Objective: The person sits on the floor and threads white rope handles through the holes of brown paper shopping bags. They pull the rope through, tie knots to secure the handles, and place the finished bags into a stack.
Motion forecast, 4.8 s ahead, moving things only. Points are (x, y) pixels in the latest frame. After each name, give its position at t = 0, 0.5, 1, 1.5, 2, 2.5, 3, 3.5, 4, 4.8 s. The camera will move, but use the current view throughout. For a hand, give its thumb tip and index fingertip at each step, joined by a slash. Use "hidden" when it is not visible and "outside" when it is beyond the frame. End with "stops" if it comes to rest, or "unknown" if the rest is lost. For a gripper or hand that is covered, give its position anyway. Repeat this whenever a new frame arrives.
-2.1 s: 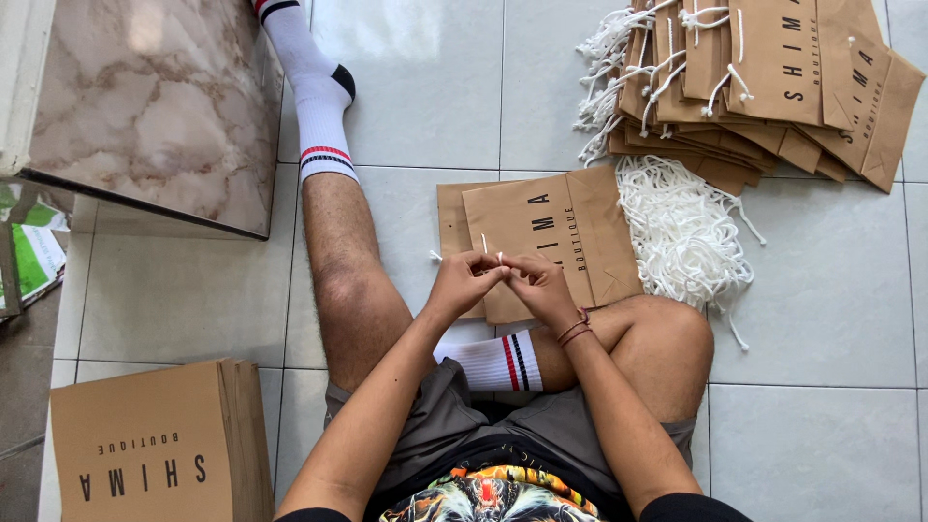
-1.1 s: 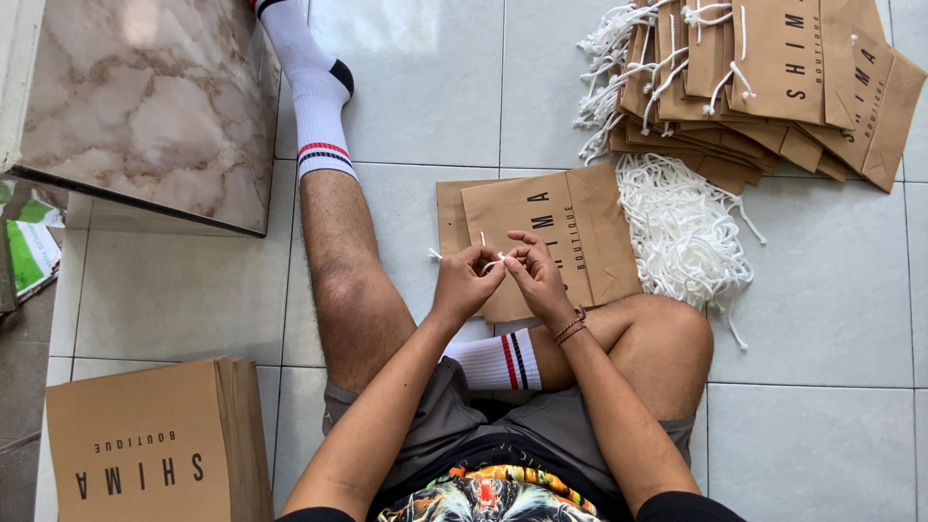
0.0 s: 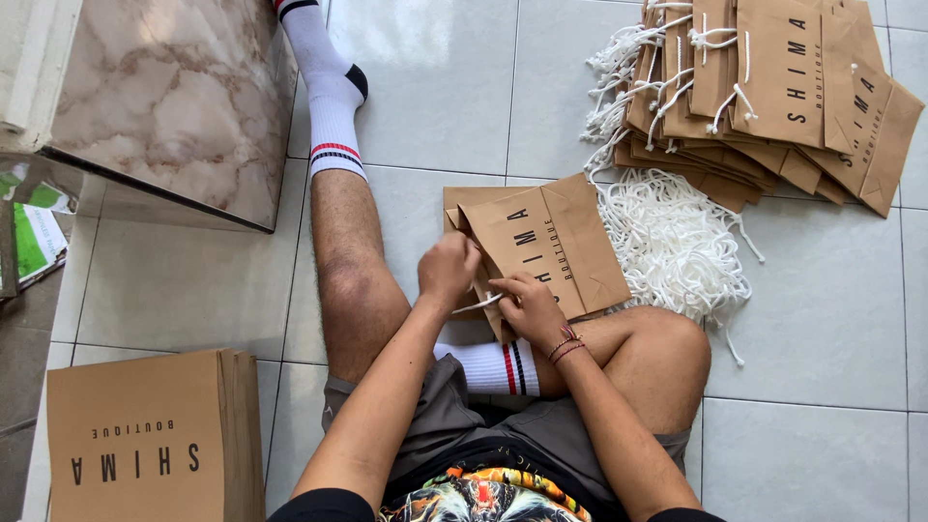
brown paper shopping bag: (545, 252) (557, 242) (549, 245) (518, 213) (618, 163) (800, 92) stops
brown paper shopping bag: hidden hidden hidden (535, 276) (535, 276) (531, 256) (554, 256) stops
white rope handle: (480, 302) (486, 268) (486, 266) (467, 229) (512, 192) (750, 75) stops
white rope handle: hidden hidden hidden hidden hidden hidden hidden (603, 233) (581, 277) (578, 282)
left hand: (472, 244)/(465, 250) (494, 275)/(494, 281) (481, 279)/(474, 259) (470, 243)/(475, 237) (461, 251)/(468, 234) (460, 276)/(452, 261) (495, 290)/(502, 272) (491, 279)/(481, 260) (515, 270)/(516, 260) (495, 268)/(481, 246)
right hand: (507, 297)/(490, 283) (502, 282)/(500, 281) (501, 304)/(503, 309) (537, 277)/(528, 273) (615, 243)/(673, 213) (618, 259)/(610, 248) (615, 266)/(612, 272) (604, 234)/(600, 225) (520, 272)/(519, 264) (517, 263)/(514, 266)

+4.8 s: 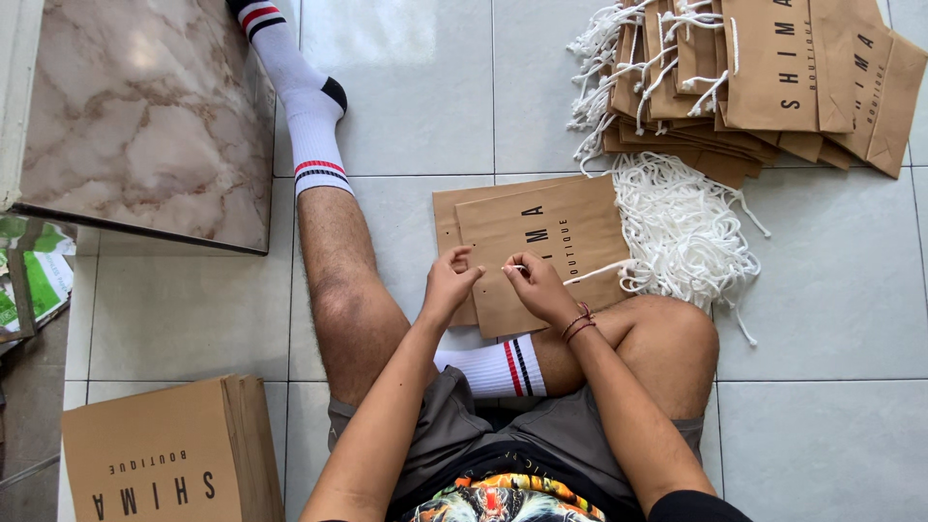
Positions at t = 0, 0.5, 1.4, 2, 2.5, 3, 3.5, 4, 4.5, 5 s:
white rope handle: (571, 280) (569, 268) (568, 269) (542, 268) (498, 272) (509, 267) (501, 271) (503, 270) (520, 245) (513, 247)
left hand: (486, 272)/(471, 250) (494, 265)/(487, 239) (489, 251)/(491, 249) (476, 237)/(486, 234) (485, 265)/(492, 258) (498, 266)/(495, 266) (495, 262)/(496, 258) (499, 259)/(499, 255) (479, 275)/(462, 245) (468, 262)/(463, 244)
right hand: (508, 266)/(506, 269) (503, 250)/(501, 252) (502, 263)/(491, 245) (504, 261)/(496, 240) (497, 269)/(498, 258) (499, 268)/(494, 257) (501, 257)/(499, 253) (506, 252)/(505, 253) (551, 240)/(548, 238) (513, 263)/(521, 246)

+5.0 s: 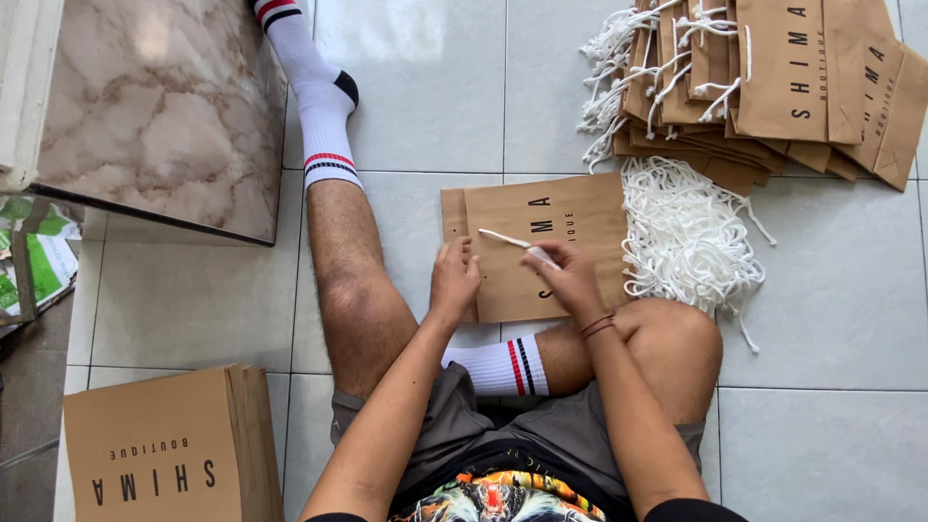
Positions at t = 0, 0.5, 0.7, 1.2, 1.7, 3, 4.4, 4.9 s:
white rope handle: (522, 245) (512, 254) (506, 251) (506, 249) (506, 250) (507, 247) (488, 256) (490, 259)
left hand: (477, 259)/(472, 241) (505, 271)/(504, 263) (505, 270)/(504, 259) (498, 271)/(488, 255) (480, 277)/(480, 268) (492, 284)/(486, 287) (495, 277)/(501, 271) (503, 274)/(501, 272)
right hand: (522, 261)/(530, 244) (524, 275)/(515, 256) (505, 282)/(503, 263) (499, 277)/(499, 268) (496, 278)/(500, 276) (500, 285)/(493, 283) (507, 274)/(507, 265) (500, 273)/(497, 265)

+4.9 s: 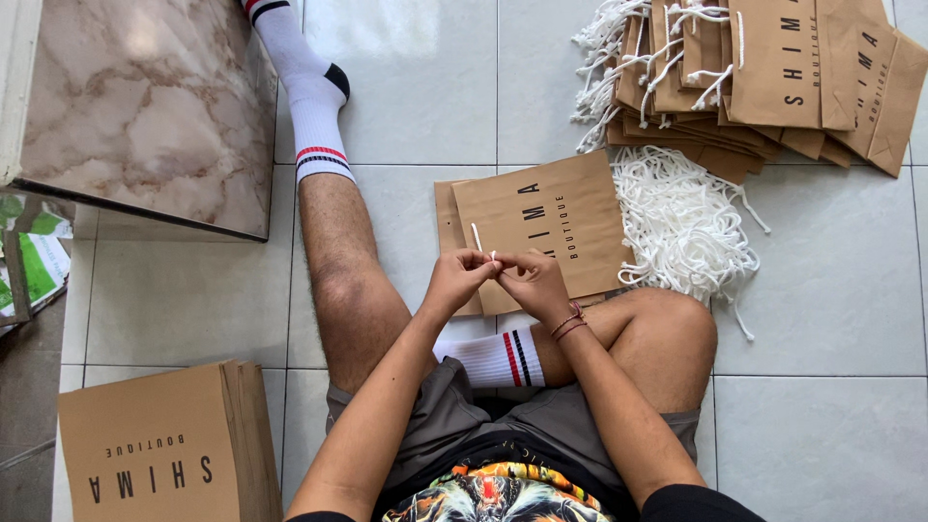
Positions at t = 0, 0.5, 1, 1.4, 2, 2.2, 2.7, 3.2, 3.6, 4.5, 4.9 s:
brown paper shopping bag: (539, 231) (539, 231) (539, 231) (539, 231) (535, 192) (533, 236) (539, 251) (539, 248) (539, 248) (550, 244) (550, 246)
white rope handle: (484, 252) (489, 250) (488, 250) (480, 246) (486, 225) (424, 199) (438, 211) stops
white rope handle: hidden hidden hidden hidden hidden (681, 229) (593, 259) (585, 264) (579, 266) stops
left hand: (498, 268)/(496, 266) (504, 261)/(502, 254) (500, 263)/(500, 259) (500, 272)/(467, 214) (470, 241)/(480, 234) (416, 219)/(442, 239) (471, 259)/(448, 228) (501, 256)/(499, 246) (501, 262)/(488, 252) (501, 261)/(499, 242) (496, 254)/(497, 241)
right hand: (495, 266)/(492, 259) (507, 257)/(504, 251) (506, 256)/(503, 258) (529, 243)/(539, 235) (654, 235)/(655, 237) (663, 216)/(675, 218) (526, 250)/(520, 247) (505, 260)/(506, 252) (504, 261)/(503, 260) (508, 247)/(509, 247) (510, 257)/(501, 246)

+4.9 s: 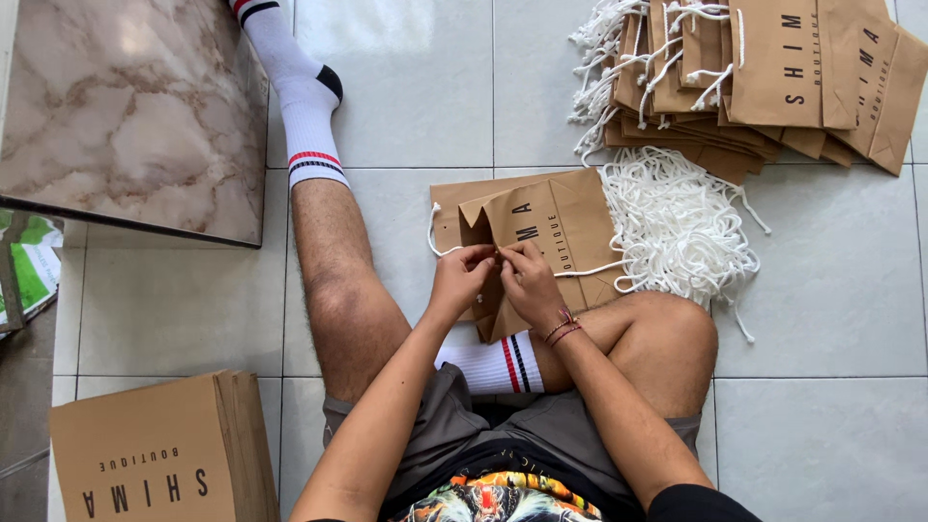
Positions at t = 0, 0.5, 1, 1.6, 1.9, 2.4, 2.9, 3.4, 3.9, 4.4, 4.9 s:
white rope handle: (571, 273) (569, 270) (475, 259) (498, 241) (500, 240) (502, 240) (502, 241) (498, 241) (491, 250) (519, 234) (540, 231)
left hand: (492, 259)/(493, 246) (486, 259)/(480, 259) (451, 218)/(456, 216) (486, 253)/(488, 242) (488, 251)/(495, 241) (503, 265)/(505, 258) (493, 259)/(500, 258) (503, 262)/(502, 259) (491, 254)/(490, 246) (472, 269)/(451, 242) (484, 268)/(474, 236)
right hand: (506, 263)/(497, 251) (509, 262)/(500, 243) (490, 267)/(493, 246) (509, 267)/(500, 263) (515, 257)/(507, 245) (499, 268)/(495, 252) (507, 260)/(502, 255) (509, 254)/(507, 258) (490, 265)/(491, 257) (549, 225)/(549, 219) (542, 254)/(541, 233)

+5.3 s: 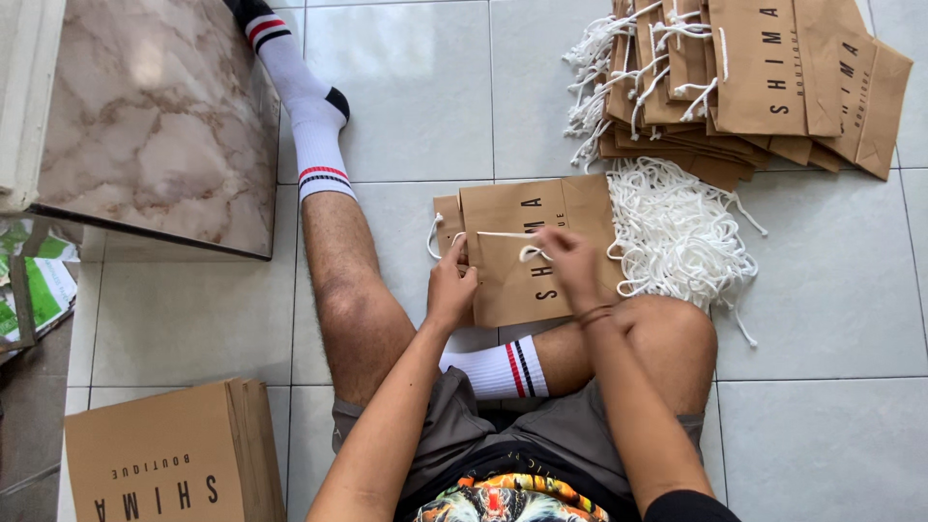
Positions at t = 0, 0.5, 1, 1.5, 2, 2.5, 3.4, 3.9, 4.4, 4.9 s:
white rope handle: (525, 239) (533, 245) (507, 264) (502, 259) (499, 257) (502, 257) (503, 256) (474, 265) (488, 270) (491, 269)
left hand: (471, 271)/(466, 235) (468, 270)/(463, 255) (498, 287)/(496, 278) (493, 287)/(482, 268) (489, 287)/(481, 280) (481, 285)/(476, 283) (489, 290)/(484, 297) (440, 237)/(448, 239) (489, 283)/(498, 282) (502, 281)/(501, 280)
right hand: (535, 235)/(537, 229) (562, 248)/(568, 234) (519, 286)/(520, 285) (496, 292)/(496, 285) (495, 287)/(495, 287) (490, 289)/(493, 289) (493, 291)/(486, 286) (496, 295)/(489, 277) (498, 291)/(498, 277) (502, 282)/(499, 278)

